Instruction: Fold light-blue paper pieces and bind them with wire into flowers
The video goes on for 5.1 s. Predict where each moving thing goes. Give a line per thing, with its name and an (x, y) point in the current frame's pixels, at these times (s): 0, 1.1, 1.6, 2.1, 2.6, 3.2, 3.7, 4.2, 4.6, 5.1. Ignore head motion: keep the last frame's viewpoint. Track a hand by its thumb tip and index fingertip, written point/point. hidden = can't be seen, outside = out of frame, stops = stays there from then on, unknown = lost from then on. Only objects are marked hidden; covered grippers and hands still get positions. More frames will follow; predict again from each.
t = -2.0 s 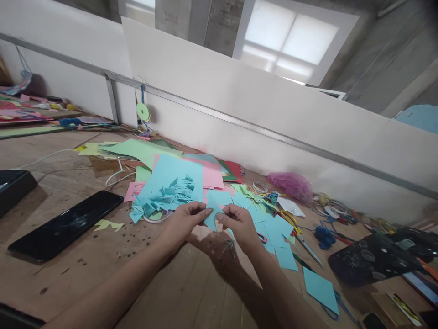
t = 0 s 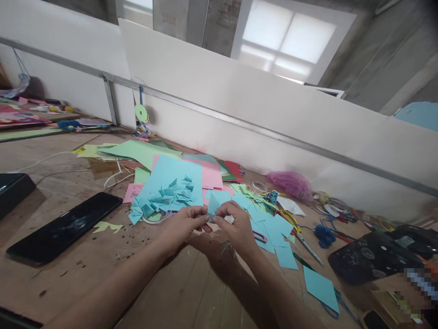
light-blue paper piece: (214, 208) (223, 207) (223, 207) (222, 207) (218, 211) (214, 215) (214, 213) (201, 205) (212, 214) (204, 211)
left hand: (216, 217)/(213, 220) (216, 214)/(218, 213) (218, 216)/(218, 220) (217, 216)/(216, 221) (217, 215)/(215, 221) (214, 214)/(209, 221) (214, 211)/(210, 219) (202, 200)/(195, 208) (213, 211)/(208, 217) (205, 203)/(199, 211)
right hand: (216, 217)/(217, 220) (221, 210)/(223, 214) (220, 211)/(222, 214) (218, 212)/(219, 214) (218, 211)/(219, 214) (214, 217)/(219, 222) (210, 219)/(215, 225) (218, 210)/(216, 217) (212, 217)/(217, 224) (216, 218)/(213, 213)

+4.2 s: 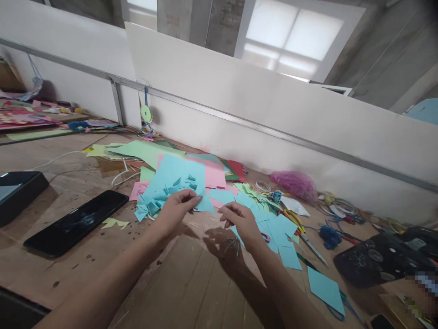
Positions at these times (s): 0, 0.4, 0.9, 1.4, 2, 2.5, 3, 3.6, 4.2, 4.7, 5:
light-blue paper piece: (204, 203) (215, 211) (207, 208) (210, 212) (211, 210) (216, 210) (217, 213) (216, 210) (217, 209) (216, 209) (213, 210)
left hand: (205, 198)/(198, 205) (216, 209)/(212, 214) (208, 201)/(203, 208) (214, 208)/(211, 213) (218, 212)/(212, 212) (217, 210)/(218, 215) (217, 209)/(216, 218) (215, 207)/(215, 216) (221, 210)/(217, 217) (215, 204)/(215, 211) (213, 202)/(213, 212)
right hand: (221, 208)/(219, 215) (215, 215)/(220, 221) (219, 215)/(216, 211) (219, 221)/(210, 219) (216, 215)/(217, 218) (220, 213)/(223, 218) (219, 216)/(222, 221) (220, 210)/(222, 216) (221, 209)/(225, 216) (221, 212)/(221, 204) (219, 216)/(218, 209)

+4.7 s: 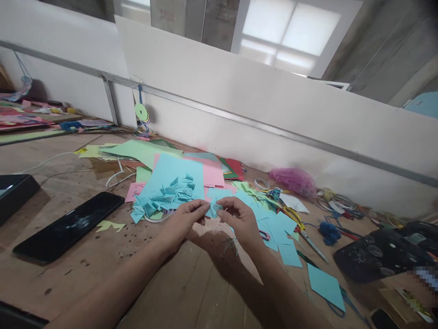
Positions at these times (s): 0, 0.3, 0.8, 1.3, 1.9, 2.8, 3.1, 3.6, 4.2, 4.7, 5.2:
left hand: (213, 205)/(213, 212) (210, 203)/(211, 212) (215, 219)/(214, 212) (215, 222)/(217, 218) (217, 213)/(216, 221) (214, 208)/(212, 219) (211, 203)/(206, 216) (211, 205)/(208, 216) (213, 212)/(213, 210) (210, 212)/(211, 210) (214, 208)/(213, 213)
right hand: (219, 212)/(219, 205) (217, 216)/(216, 209) (216, 217)/(218, 219) (217, 217)/(221, 220) (217, 219)/(221, 222) (219, 211)/(222, 216) (218, 209)/(219, 215) (216, 214)/(220, 218) (219, 213)/(221, 210) stops

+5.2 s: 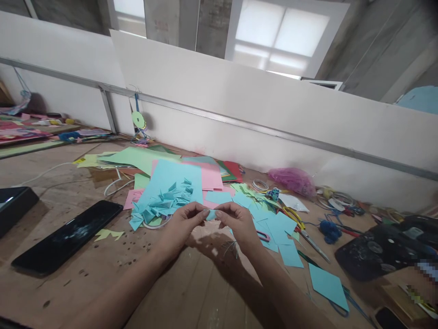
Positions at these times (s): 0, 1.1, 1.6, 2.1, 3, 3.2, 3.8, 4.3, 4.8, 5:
left hand: (211, 211)/(210, 216) (212, 216)/(211, 216) (211, 211)/(209, 215) (210, 210)/(206, 217) (213, 214)/(210, 226) (213, 214)/(210, 226) (209, 210)/(203, 223) (210, 213)/(207, 223) (208, 210)/(207, 218) (208, 211)/(207, 219)
right hand: (217, 213)/(216, 214) (216, 219)/(218, 223) (216, 218)/(219, 222) (215, 220)/(219, 224) (215, 217)/(217, 218) (214, 217)/(216, 219) (214, 218)/(216, 220) (217, 218)/(217, 218) (219, 213)/(222, 214) (218, 214)/(221, 215)

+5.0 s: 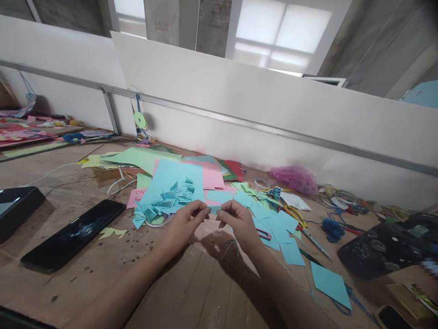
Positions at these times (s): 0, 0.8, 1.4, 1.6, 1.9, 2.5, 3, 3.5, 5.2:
left hand: (209, 210)/(208, 217) (210, 210)/(206, 220) (208, 210)/(213, 205) (209, 213)/(214, 211) (209, 208)/(209, 212) (209, 210)/(207, 219) (209, 207)/(207, 220) (185, 198)/(187, 198) unknown
right hand: (218, 212)/(221, 213) (215, 216)/(220, 220) (220, 209)/(222, 218) (221, 209)/(221, 218) (221, 207)/(220, 209) (219, 212)/(217, 208) (219, 214)/(212, 214) (221, 220)/(213, 212) (217, 219)/(213, 216)

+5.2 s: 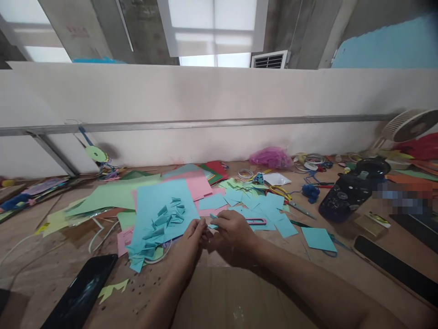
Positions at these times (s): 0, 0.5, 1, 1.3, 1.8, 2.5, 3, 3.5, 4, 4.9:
right hand: (215, 230)/(211, 228) (220, 224)/(209, 216) (215, 226)/(212, 229) (216, 228)/(210, 225) (214, 225)/(211, 223) (218, 219)/(217, 219) (218, 222)/(215, 220) (219, 222)/(214, 223) (219, 223)/(209, 222) (218, 223)/(209, 221)

